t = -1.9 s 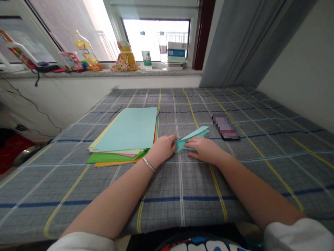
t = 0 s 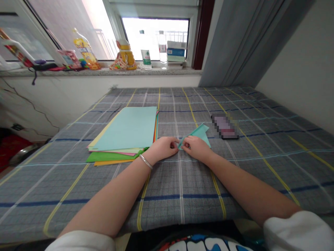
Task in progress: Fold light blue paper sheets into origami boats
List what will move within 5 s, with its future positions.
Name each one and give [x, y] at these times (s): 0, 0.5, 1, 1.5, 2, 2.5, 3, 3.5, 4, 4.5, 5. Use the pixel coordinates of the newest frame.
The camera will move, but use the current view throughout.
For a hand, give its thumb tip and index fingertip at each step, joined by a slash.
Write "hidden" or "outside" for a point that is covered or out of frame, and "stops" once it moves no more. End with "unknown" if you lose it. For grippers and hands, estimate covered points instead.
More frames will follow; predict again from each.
folded light blue paper: [196, 135] [197, 135] [197, 134] [195, 135] [195, 134] [196, 133] [196, 134] [196, 133] [195, 133] [189, 129] [183, 131]
left hand: [176, 149]/[180, 146] [181, 148]/[178, 145] [180, 148]/[180, 144] [179, 148]/[182, 143] [178, 148]/[182, 139] [177, 151]/[184, 150] [172, 152]/[178, 153] [173, 149]/[176, 152] [182, 153]/[185, 142] [179, 144]/[184, 133] [175, 141]/[179, 135]
right hand: [183, 147]/[185, 148] [186, 145]/[184, 146] [190, 148]/[183, 152] [197, 147]/[189, 152] [189, 150]/[183, 149] [187, 149]/[184, 149] [187, 150]/[182, 147] [188, 150]/[184, 148] [187, 146]/[187, 147] [186, 145]/[189, 147] [188, 143]/[188, 132]

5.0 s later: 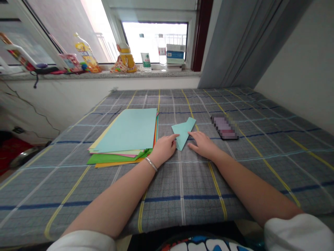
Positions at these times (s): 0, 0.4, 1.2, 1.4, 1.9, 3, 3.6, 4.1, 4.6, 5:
folded light blue paper: [183, 132] [183, 132] [174, 135] stops
left hand: [176, 142]/[179, 136] [181, 148]/[187, 147] [185, 152]/[189, 149] [183, 151]/[190, 147] [181, 151]/[186, 141] [182, 151]/[187, 149] [184, 153]/[190, 150] stops
right hand: [188, 144]/[188, 133] [189, 141]/[187, 138] [189, 144]/[184, 138] [191, 144]/[187, 142] [197, 151]/[189, 145] [191, 145]/[192, 146] [195, 143]/[194, 142] [191, 147]/[191, 144] [192, 146]/[191, 141] [191, 147]/[191, 140]

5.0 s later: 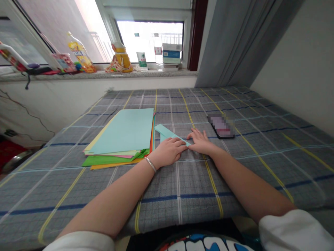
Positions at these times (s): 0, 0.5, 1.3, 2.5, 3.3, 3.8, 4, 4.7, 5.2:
folded light blue paper: [169, 135] [170, 134] [171, 135] [174, 138] [186, 150] [187, 152] [182, 145] stops
left hand: [183, 152]/[188, 149] [181, 152]/[188, 149] [178, 151]/[184, 151] [175, 140]/[164, 127] [183, 153]/[195, 146] [187, 159]/[191, 146] [188, 156]/[184, 138] [184, 153]/[187, 141] [183, 147]/[187, 147]
right hand: [189, 147]/[188, 140] [192, 146]/[191, 139] [197, 147]/[193, 139] [183, 146]/[185, 143] [190, 134]/[184, 131] [188, 136]/[183, 133] [190, 140]/[184, 134] [191, 161]/[183, 145] [191, 153]/[185, 146]

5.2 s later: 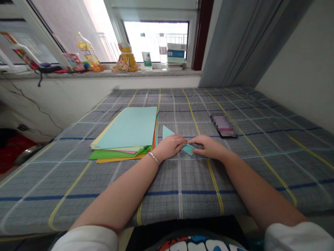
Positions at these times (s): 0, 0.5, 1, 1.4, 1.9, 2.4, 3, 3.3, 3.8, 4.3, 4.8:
folded light blue paper: [184, 146] [185, 146] [185, 145] [184, 144] [184, 144] [175, 137] stops
left hand: [185, 145]/[188, 145] [185, 146]/[187, 146] [184, 143]/[185, 142] [184, 144]/[185, 142] [182, 146]/[185, 142] [183, 147]/[187, 141] [185, 148]/[189, 148] [186, 149]/[189, 149] [184, 150]/[187, 152] [184, 150]/[189, 148] [180, 149]/[185, 154]
right hand: [193, 151]/[186, 144] [194, 147]/[188, 144] [197, 154]/[191, 152] [190, 149]/[190, 149] [188, 147]/[190, 146] [187, 144]/[188, 140] [193, 145]/[190, 138] [194, 148]/[188, 137] [199, 147]/[187, 141] [197, 151]/[187, 140] [197, 148]/[187, 143]

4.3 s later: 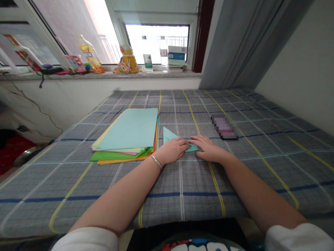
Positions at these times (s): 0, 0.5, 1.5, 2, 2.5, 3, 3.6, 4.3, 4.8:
folded light blue paper: [175, 138] [176, 138] [184, 144] [184, 145] [183, 145] [180, 142] [184, 145] [183, 136] [185, 129]
left hand: [186, 151]/[190, 149] [182, 151]/[186, 155] [188, 148]/[188, 140] [187, 152]/[186, 136] [182, 152]/[184, 137] [187, 153]/[190, 141] [185, 149]/[189, 140] [180, 134]/[181, 132] [177, 135]/[181, 135]
right hand: [198, 152]/[188, 141] [198, 149]/[189, 144] [189, 149]/[189, 140] [194, 150]/[191, 141] [199, 150]/[192, 143] [191, 145]/[191, 145] [187, 148]/[191, 147] [192, 142]/[193, 142] [193, 144]/[190, 147]

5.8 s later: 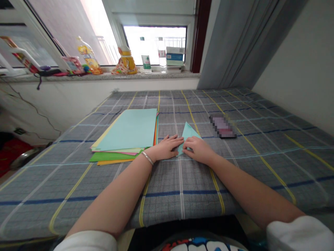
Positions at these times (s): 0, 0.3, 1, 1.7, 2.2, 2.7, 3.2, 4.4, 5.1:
left hand: [177, 153]/[186, 142] [177, 151]/[186, 143] [180, 154]/[184, 152] [175, 155]/[179, 159] [175, 154]/[177, 160] [176, 153]/[179, 159] [177, 153]/[180, 159] [184, 148]/[183, 138] [181, 142]/[187, 136]
right hand: [183, 151]/[184, 152] [182, 150]/[184, 150] [185, 147]/[185, 147] [185, 148]/[185, 146] [183, 153]/[185, 144] [188, 149]/[188, 141] [188, 149]/[188, 141] [198, 137]/[197, 134] [198, 133]/[198, 131]

